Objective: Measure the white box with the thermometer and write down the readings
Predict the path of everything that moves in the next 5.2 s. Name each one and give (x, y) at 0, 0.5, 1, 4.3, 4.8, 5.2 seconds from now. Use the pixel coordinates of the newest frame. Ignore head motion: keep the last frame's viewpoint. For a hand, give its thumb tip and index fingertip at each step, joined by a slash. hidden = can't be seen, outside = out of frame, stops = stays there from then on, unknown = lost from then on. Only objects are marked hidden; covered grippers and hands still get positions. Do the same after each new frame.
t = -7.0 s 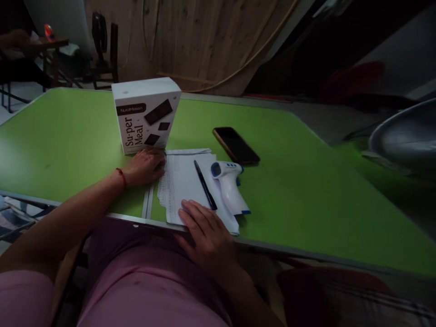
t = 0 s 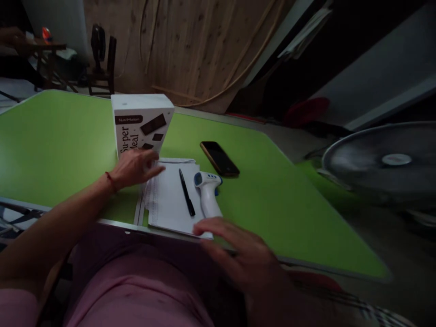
white Super Meal box: (142, 125) (143, 126) (144, 126) hidden (165, 149) (138, 117)
white and blue infrared thermometer: (208, 192) (208, 192) (208, 192) (217, 194) (203, 178) (204, 180)
right hand: (203, 238)/(194, 233) (206, 189)/(208, 188) (202, 193)/(203, 190) (216, 193)/(199, 188) (196, 185)/(202, 179) (201, 188)/(207, 177)

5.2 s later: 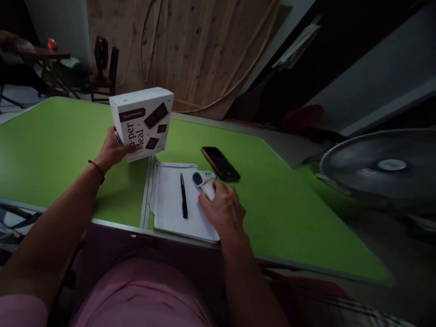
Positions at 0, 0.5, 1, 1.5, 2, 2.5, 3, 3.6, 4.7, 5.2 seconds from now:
white and blue infrared thermometer: (206, 184) (205, 182) (205, 183) (204, 182) (201, 172) (207, 179) (205, 160) stops
black pen: (184, 196) (184, 196) (184, 196) (184, 196) (184, 196) (184, 196) (184, 196) (184, 196) (208, 177) (224, 174)
left hand: (137, 151)/(124, 130) (136, 154)/(125, 129) (137, 151)/(119, 122) (166, 182)/(163, 163) (160, 202)/(160, 168) (161, 207)/(164, 172) (169, 207)/(168, 173) (181, 196)/(176, 166) (178, 218)/(182, 202) (178, 228)/(191, 209)
right hand: (204, 192)/(210, 182) (206, 192)/(205, 182) (206, 193)/(205, 182) (205, 195)/(204, 182) (200, 186)/(197, 178) (204, 192)/(202, 183) (209, 188)/(209, 179) (212, 164)/(213, 172) (204, 174)/(190, 171) (194, 175)/(193, 175)

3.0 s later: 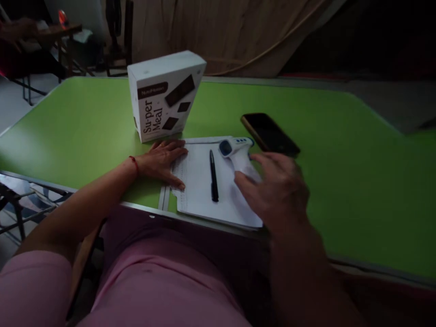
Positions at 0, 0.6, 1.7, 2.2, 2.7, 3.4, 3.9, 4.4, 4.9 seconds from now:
black pen: (213, 176) (213, 176) (243, 152) (269, 148) (261, 128) (255, 143) stops
left hand: (189, 190)/(188, 151) (203, 179)/(198, 143) (198, 203)/(204, 185) (198, 214)/(215, 193) (216, 227)/(250, 218) (211, 222)/(238, 209) (210, 223)/(237, 210) (211, 221)/(237, 208) (212, 219)/(237, 209)
right hand: (243, 169)/(244, 157) (250, 137)/(252, 147) (236, 151)/(217, 148) (222, 153)/(222, 153) (213, 146)/(212, 143) (214, 150)/(216, 155) stops

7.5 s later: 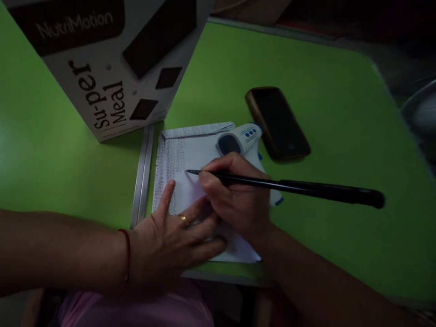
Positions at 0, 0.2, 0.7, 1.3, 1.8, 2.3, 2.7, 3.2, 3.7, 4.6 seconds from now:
white Super Meal box: (116, 62) (116, 62) (116, 62) (116, 62) (116, 62) (109, 38) (120, 63) (178, 112) stops
white and blue infrared thermometer: (244, 148) (244, 148) (244, 148) (244, 148) (244, 148) (244, 148) (244, 168) hidden (219, 248) hidden
black pen: (279, 185) (278, 186) (242, 197) (217, 179) (210, 162) (220, 188) stops
left hand: (189, 261)/(221, 243) (191, 262)/(222, 244) (193, 257)/(221, 243) (190, 252)/(219, 240) (226, 260)/(211, 237) (126, 125)/(119, 83) (118, 125)/(115, 100) (146, 169)/(137, 124) (145, 173)/(143, 128) (142, 167)/(133, 127)
right hand: (205, 171)/(205, 180) (205, 172)/(206, 182) (213, 167)/(198, 156) (210, 176)/(208, 173) (216, 177)/(211, 181) (228, 159)/(252, 149) (221, 167)/(238, 174) (214, 231)/(210, 222) (185, 242)/(194, 245) (251, 222)/(220, 198)

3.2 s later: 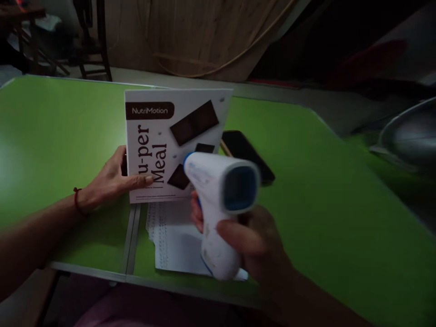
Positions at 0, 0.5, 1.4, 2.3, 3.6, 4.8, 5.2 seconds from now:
white Super Meal box: (174, 145) (174, 145) (175, 144) (137, 109) stops
white and blue infrared thermometer: (221, 204) (201, 219) (242, 202) (225, 183) (222, 178) stops
black pen: (218, 206) (218, 206) (218, 206) (218, 206) (247, 208) (246, 216) (244, 217)
left hand: (155, 180)/(147, 152) (154, 182)/(151, 155) (152, 178)/(144, 154) (129, 150)/(101, 110) (164, 223)/(170, 213) (161, 221)/(169, 209) (162, 221)/(170, 209)
right hand: (203, 222)/(202, 219) (185, 236)/(193, 241) (225, 212)/(207, 201) (211, 184)/(214, 173) (194, 205)/(192, 201) (192, 202)/(191, 207) (191, 203)/(190, 208)

